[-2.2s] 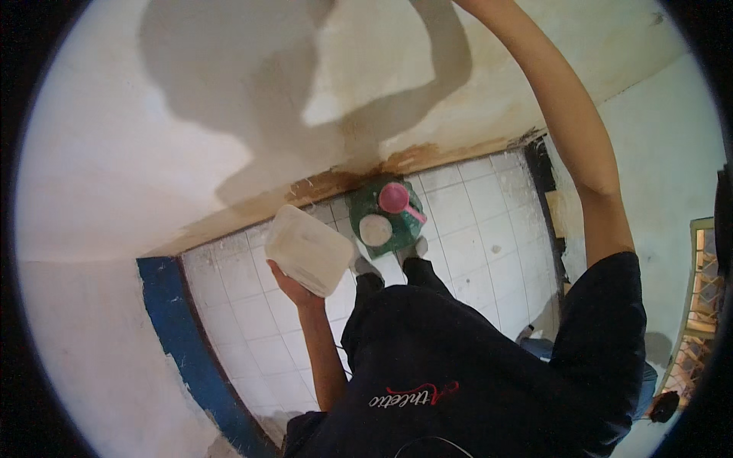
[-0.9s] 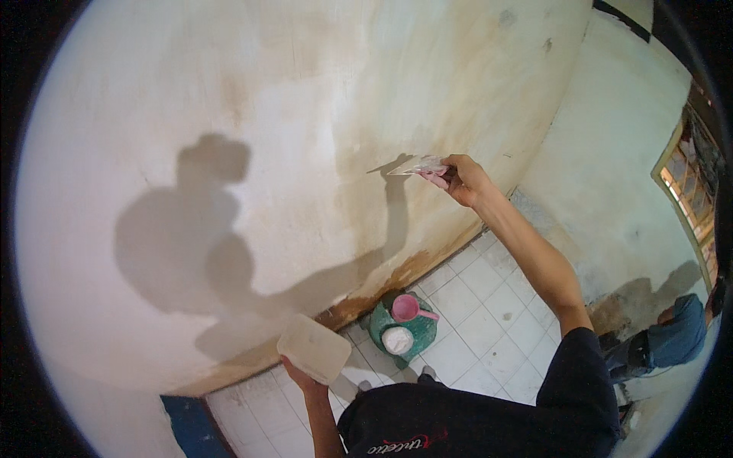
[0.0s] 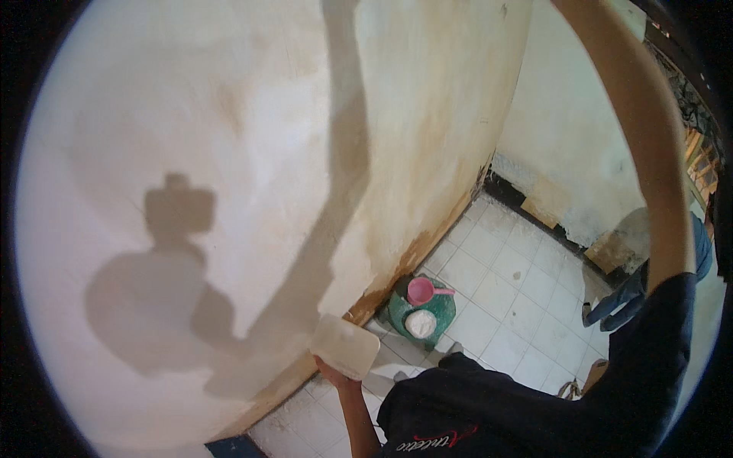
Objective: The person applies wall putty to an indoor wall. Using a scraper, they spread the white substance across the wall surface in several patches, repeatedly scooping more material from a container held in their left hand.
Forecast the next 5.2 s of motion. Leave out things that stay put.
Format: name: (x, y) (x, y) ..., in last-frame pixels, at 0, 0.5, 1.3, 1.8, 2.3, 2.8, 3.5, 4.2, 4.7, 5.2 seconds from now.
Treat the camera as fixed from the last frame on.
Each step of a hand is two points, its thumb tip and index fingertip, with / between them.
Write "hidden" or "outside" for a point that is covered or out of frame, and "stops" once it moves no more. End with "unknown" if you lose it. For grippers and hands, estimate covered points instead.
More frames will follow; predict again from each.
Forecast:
white plastic putty container: (345, 347) (325, 374) (374, 341) (388, 341) (393, 339) (386, 343) (365, 338) (408, 313) (420, 308) (431, 303)
red plastic scraper: (401, 13) outside (365, 135) outside (380, 157) outside outside outside outside (456, 10)
left hand: (314, 354)/(326, 335) (296, 382)/(300, 359) (346, 358)/(352, 335) (366, 361)/(366, 336) (373, 362)/(369, 337) (365, 366)/(360, 342) (341, 351)/(344, 328) (391, 337)/(384, 312) unknown
right hand: outside outside (387, 130)/(392, 125) outside (396, 158)/(383, 146) outside outside outside outside (471, 31)/(464, 12)

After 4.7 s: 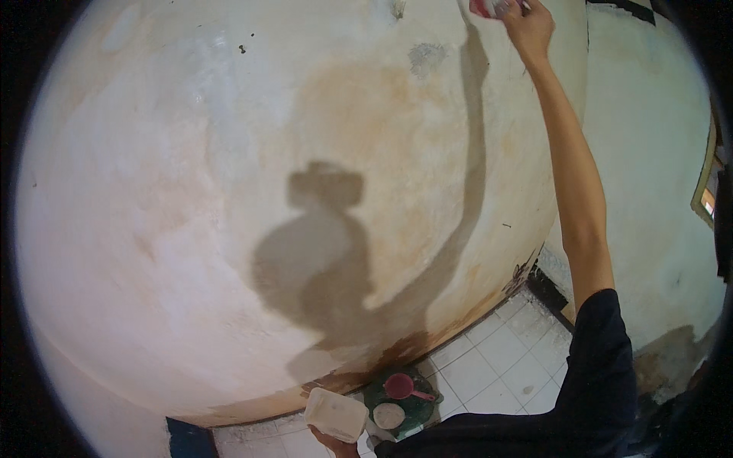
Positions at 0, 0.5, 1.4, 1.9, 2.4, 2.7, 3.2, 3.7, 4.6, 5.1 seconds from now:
white plastic putty container: (327, 415) (339, 416) (354, 416) (355, 414) (370, 409) (373, 412) (365, 412) (363, 406) (476, 312) (486, 288)
red plastic scraper: (489, 7) (401, 90) (410, 35) (441, 29) (446, 6) (463, 39) (494, 20) (444, 91) (508, 278) (500, 270)
right hand: (499, 9)/(507, 4) (434, 118)/(412, 92) (430, 31)/(439, 40) (437, 62)/(435, 46) outside/(462, 8) (475, 45)/(482, 57) (498, 29)/(503, 23) (456, 130)/(447, 111) (522, 267)/(517, 261) (511, 262)/(506, 255)

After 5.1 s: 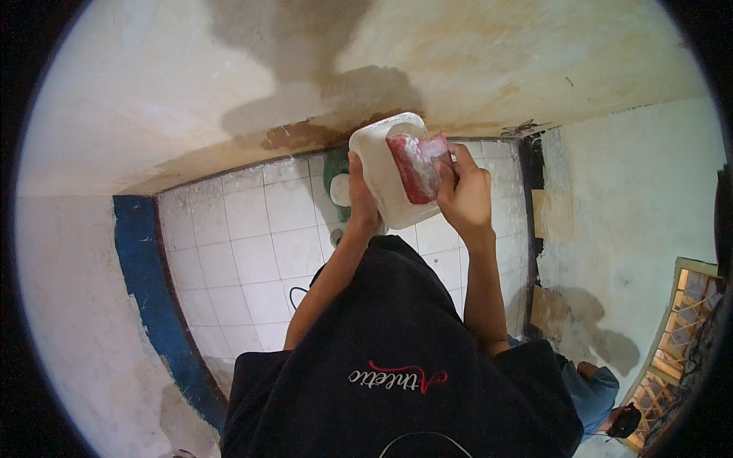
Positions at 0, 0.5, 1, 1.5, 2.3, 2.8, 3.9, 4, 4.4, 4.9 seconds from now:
white plastic putty container: (393, 172) (366, 182) (339, 190) (334, 188) (338, 183) (373, 167) (429, 132) (431, 131) (431, 123) (432, 110)
red plastic scraper: (419, 165) (377, 175) (337, 189) (335, 181) (342, 178) (371, 166) (438, 127) (440, 126) (448, 118) (462, 109)
left hand: (349, 153)/(383, 142) (322, 163)/(355, 150) (298, 173)/(333, 163) (295, 171)/(326, 162) (298, 165)/(329, 158) (339, 145)/(366, 146) (390, 114)/(417, 113) (393, 110)/(420, 113) (391, 93)/(419, 102) (389, 79)/(421, 84)
right hand: (443, 165)/(444, 150) (395, 172)/(398, 163) (354, 185)/(352, 173) (349, 177)/(351, 169) (358, 175)/(358, 163) (391, 159)/(393, 146) (459, 119)/(449, 105) (466, 125)/(451, 111) (471, 124)/(460, 110) (483, 123)/(475, 104)

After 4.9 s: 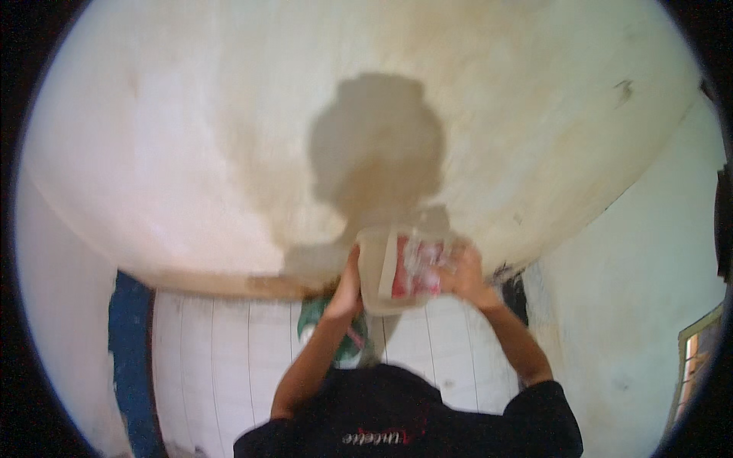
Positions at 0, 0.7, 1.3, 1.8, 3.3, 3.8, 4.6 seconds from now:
white plastic putty container: (395, 270) (388, 242) (381, 260) (363, 310) (327, 341) (333, 345) (322, 343)
red plastic scraper: (420, 267) (414, 262) (436, 230) outside (498, 78) (604, 36) outside
left hand: (358, 245)/(387, 247) (350, 209)/(388, 214) (331, 228)/(370, 225) (323, 287)/(355, 280) (292, 322)/(321, 316) (298, 328)/(324, 322) (286, 328)/(316, 321)
right hand: (440, 277)/(431, 261) (445, 282)/(439, 268) (491, 256)/(479, 240) outside (536, 90)/(530, 63) (630, 56)/(631, 45) unknown

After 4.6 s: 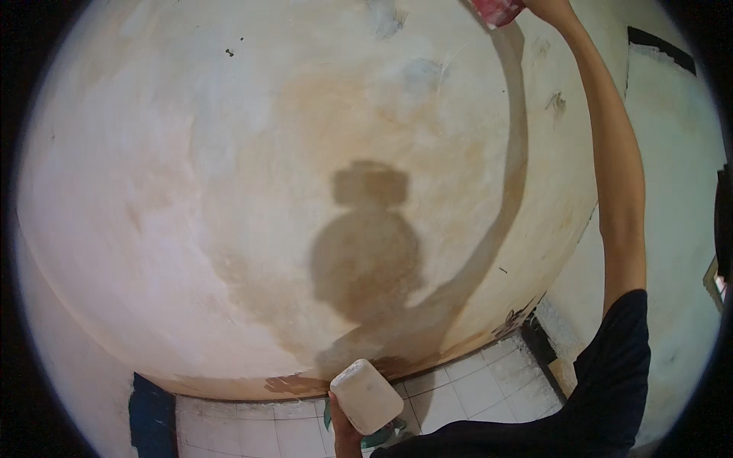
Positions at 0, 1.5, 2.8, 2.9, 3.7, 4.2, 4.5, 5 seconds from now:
red plastic scraper: (496, 10) outside (486, 60) (503, 47) (529, 109) (469, 60) (493, 49) (423, 31)
left hand: (326, 393)/(354, 379) (316, 402)/(339, 388) (328, 387)/(352, 375) (329, 387)/(351, 376) unknown
right hand: outside outside (506, 53)/(507, 41) (529, 40)/(530, 34) (550, 111)/(548, 103) (498, 47)/(496, 44) (516, 30)/(514, 23) (441, 18)/(449, 14)

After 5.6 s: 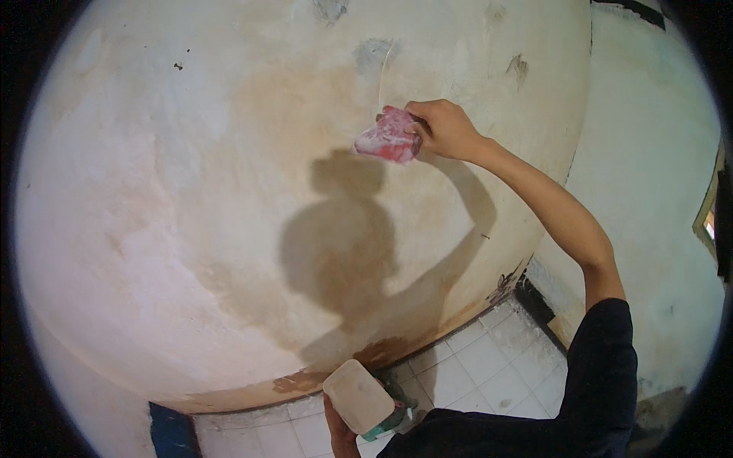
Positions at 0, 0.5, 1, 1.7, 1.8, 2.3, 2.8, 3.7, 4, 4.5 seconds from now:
white plastic putty container: hidden (358, 402) (388, 369) (407, 363) (409, 362) (411, 362) (416, 364) (377, 389) (375, 400) (363, 414)
red plastic scraper: (389, 136) (478, 19) (472, 44) (425, 65) (452, 18) (475, 91) (476, 63) (475, 11) (476, 182) (495, 135)
right hand: (422, 121)/(409, 110) (501, 6)/(498, 6) (492, 37)/(483, 24) (450, 58)/(440, 46) outside (496, 75)/(482, 68) outside (494, 37)/(483, 18) (491, 212)/(483, 191) (494, 162)/(495, 147)

